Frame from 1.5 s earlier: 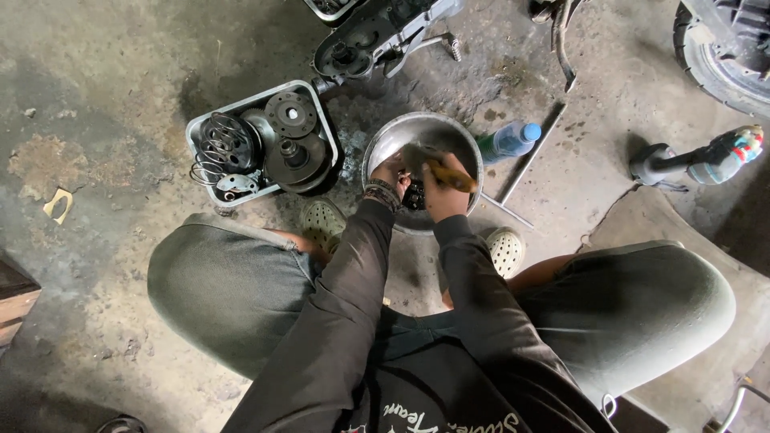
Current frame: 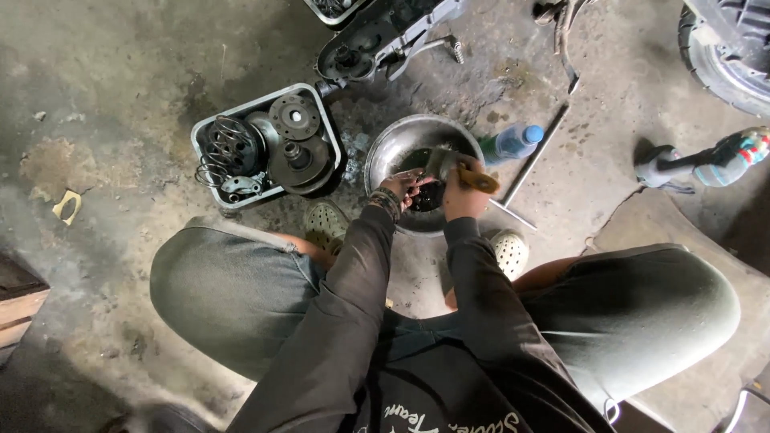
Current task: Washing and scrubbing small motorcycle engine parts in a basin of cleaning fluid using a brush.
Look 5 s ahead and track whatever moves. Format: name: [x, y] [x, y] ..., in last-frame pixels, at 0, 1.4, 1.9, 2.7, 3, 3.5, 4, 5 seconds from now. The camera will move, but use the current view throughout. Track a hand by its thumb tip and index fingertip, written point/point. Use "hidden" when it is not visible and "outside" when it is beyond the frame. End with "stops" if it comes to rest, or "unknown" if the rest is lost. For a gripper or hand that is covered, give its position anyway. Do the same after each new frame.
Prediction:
wooden-handled paintbrush: [461, 173] [451, 174] [449, 175] [459, 189] [459, 189] [459, 189] [459, 189] hidden
plastic bottle of green fluid with blue cap: [510, 143] [510, 143] [510, 143] [510, 143] [509, 142] [552, 125] [489, 190] [457, 209]
handful of small dark metal parts: [413, 184] [407, 183] [403, 179] [410, 154] [404, 154] [401, 154] [398, 168] [401, 179]
left hand: [419, 178]/[425, 171] [414, 172]/[414, 164] [404, 165]/[410, 168] [409, 147]/[418, 138] [401, 147]/[411, 138] [397, 140]/[411, 134] [391, 155]/[410, 151] [397, 164]/[414, 165]
right hand: [454, 166]/[459, 161] [436, 171]/[440, 166] [438, 173]/[443, 169] [510, 156]/[547, 162] [497, 154]/[543, 138] [536, 112]/[589, 115] [442, 187]/[461, 140] [435, 210]/[442, 186]

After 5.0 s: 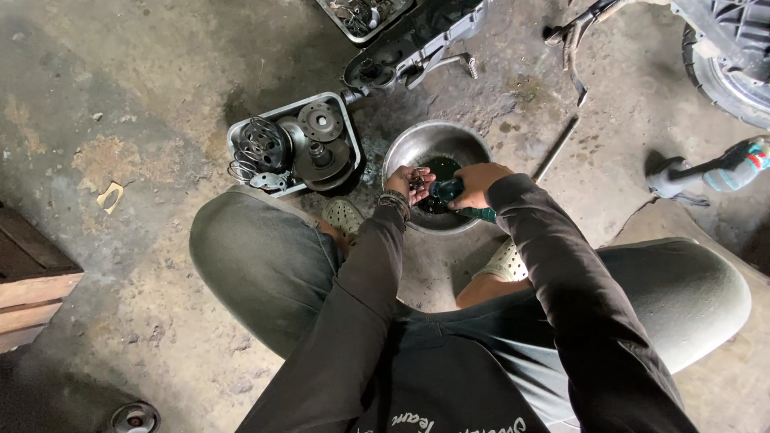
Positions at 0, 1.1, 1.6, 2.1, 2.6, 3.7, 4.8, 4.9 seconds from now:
handful of small dark metal parts: [417, 182] [424, 183] [425, 183] [424, 182] [425, 180] [428, 182] [434, 188] [432, 188]
left hand: [415, 167]/[430, 169] [422, 166]/[439, 169] [430, 171]/[439, 169] [422, 170]/[437, 166] [424, 169]/[438, 165] [421, 169]/[439, 167] [438, 175]/[443, 171] [435, 173]/[440, 171]

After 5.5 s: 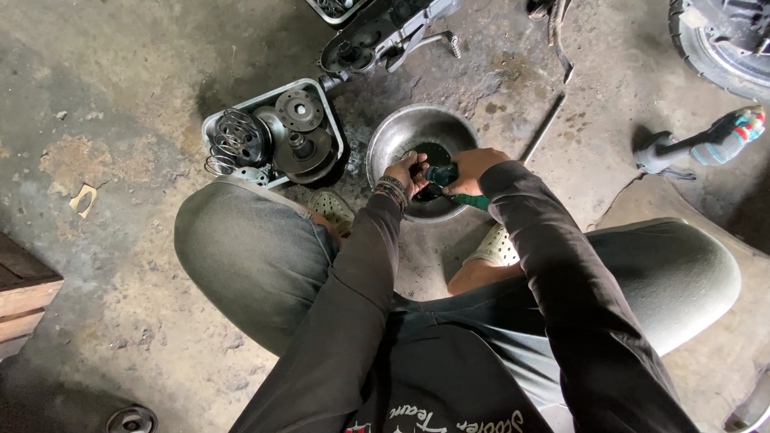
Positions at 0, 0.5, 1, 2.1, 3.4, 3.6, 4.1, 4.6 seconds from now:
plastic bottle of green fluid with blue cap: [463, 185] [465, 185] [462, 186] [462, 186] [468, 186] [469, 186] [467, 186] [491, 133]
left hand: [415, 154]/[425, 157] [421, 155]/[424, 155] [406, 154]/[418, 155] [412, 161]/[424, 154] [416, 158]/[427, 153] [417, 164]/[426, 155] [418, 166]/[426, 163] [439, 128]/[440, 139]
right hand: [442, 189]/[453, 170] [443, 189]/[456, 172] [439, 188]/[447, 164] [443, 194]/[456, 176] [445, 193]/[460, 179] [443, 193]/[454, 178] [449, 195]/[459, 177] [475, 128]/[494, 90]

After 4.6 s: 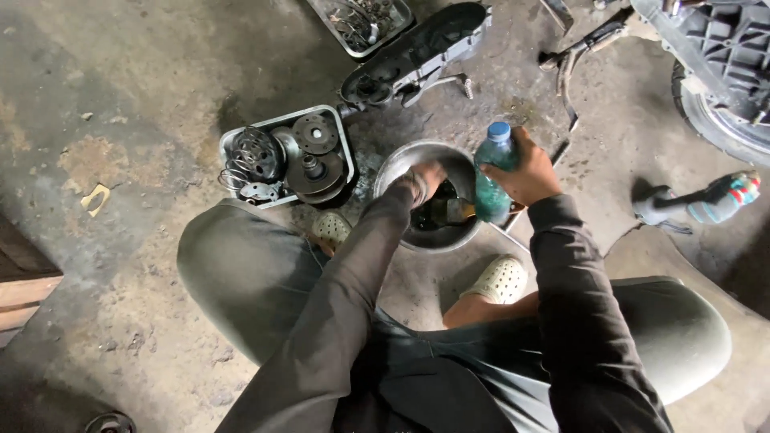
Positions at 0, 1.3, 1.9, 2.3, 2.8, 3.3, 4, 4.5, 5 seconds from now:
plastic bottle of green fluid with blue cap: [494, 174] [358, 169] [358, 176] [366, 175] [464, 139] [538, 153] [530, 168] [524, 174] [524, 174]
left hand: [445, 163]/[446, 173] [287, 188]/[283, 189] [260, 184]/[269, 182] [253, 197]/[256, 189] [419, 162]/[421, 165] [437, 202]/[435, 189] [434, 203]/[434, 190] [425, 184]/[421, 178] [411, 188]/[423, 186]
right hand: [480, 169]/[500, 135] [344, 161]/[356, 133] [351, 170]/[360, 143] [353, 168]/[368, 141] [467, 126]/[488, 106] [534, 160]/[571, 142] [518, 177]/[562, 163] [495, 191]/[504, 195] [447, 195]/[455, 191]

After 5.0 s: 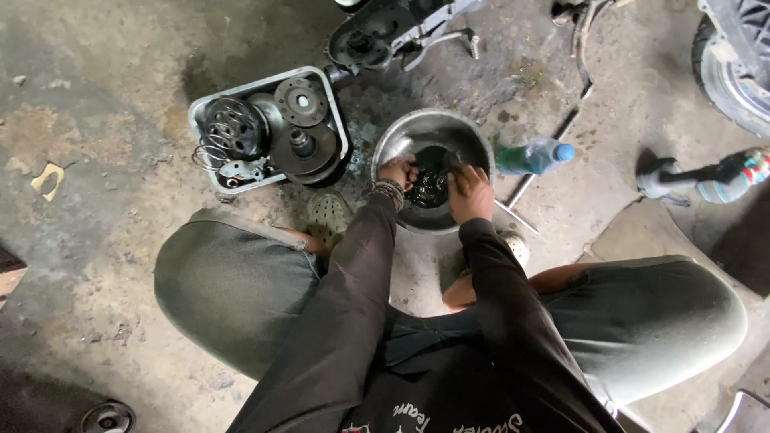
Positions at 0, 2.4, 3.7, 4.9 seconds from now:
left hand: [404, 160]/[417, 158] [413, 159]/[402, 164] [421, 189]/[423, 200] [414, 165]/[415, 169]
right hand: [448, 175]/[456, 170] [454, 169]/[454, 160] [474, 165]/[473, 159] [448, 172]/[456, 163]

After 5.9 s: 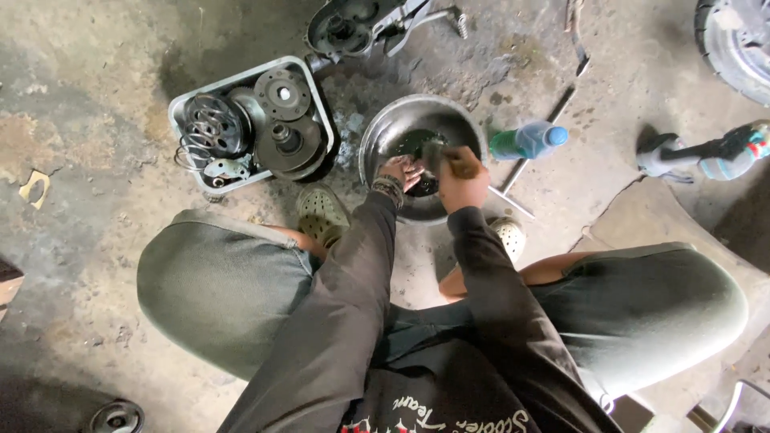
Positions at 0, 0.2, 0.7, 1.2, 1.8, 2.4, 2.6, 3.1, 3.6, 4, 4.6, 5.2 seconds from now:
wooden-handled paintbrush: [449, 164] [446, 164] [446, 164] [443, 166] [449, 169] [434, 164] [437, 165] [455, 159] [468, 152] [465, 156] [452, 164] [455, 163]
small metal engine part: [409, 170] [411, 174] [405, 174] [405, 176] [404, 158] [397, 156] [397, 156] [397, 155] [392, 141] hidden hidden [407, 162]
left hand: [411, 155]/[411, 154] [409, 157]/[410, 156] [401, 156]/[403, 159] [411, 161]/[412, 164] [404, 145]/[406, 145] [399, 151]/[402, 148] [406, 155]/[411, 149] [400, 154]/[407, 154] [394, 144]/[399, 149] [402, 155]/[392, 165] [403, 152]/[400, 164] [410, 155]/[418, 155]
right hand: [442, 158]/[441, 152] [439, 158]/[439, 153] [446, 161]/[443, 155] [439, 164]/[440, 159] [443, 167]/[448, 164] [422, 161]/[426, 157] [427, 164]/[431, 162] [449, 157]/[454, 160] [461, 148]/[467, 145] [459, 150]/[463, 148] [442, 163]/[450, 156] [446, 156]/[450, 147]

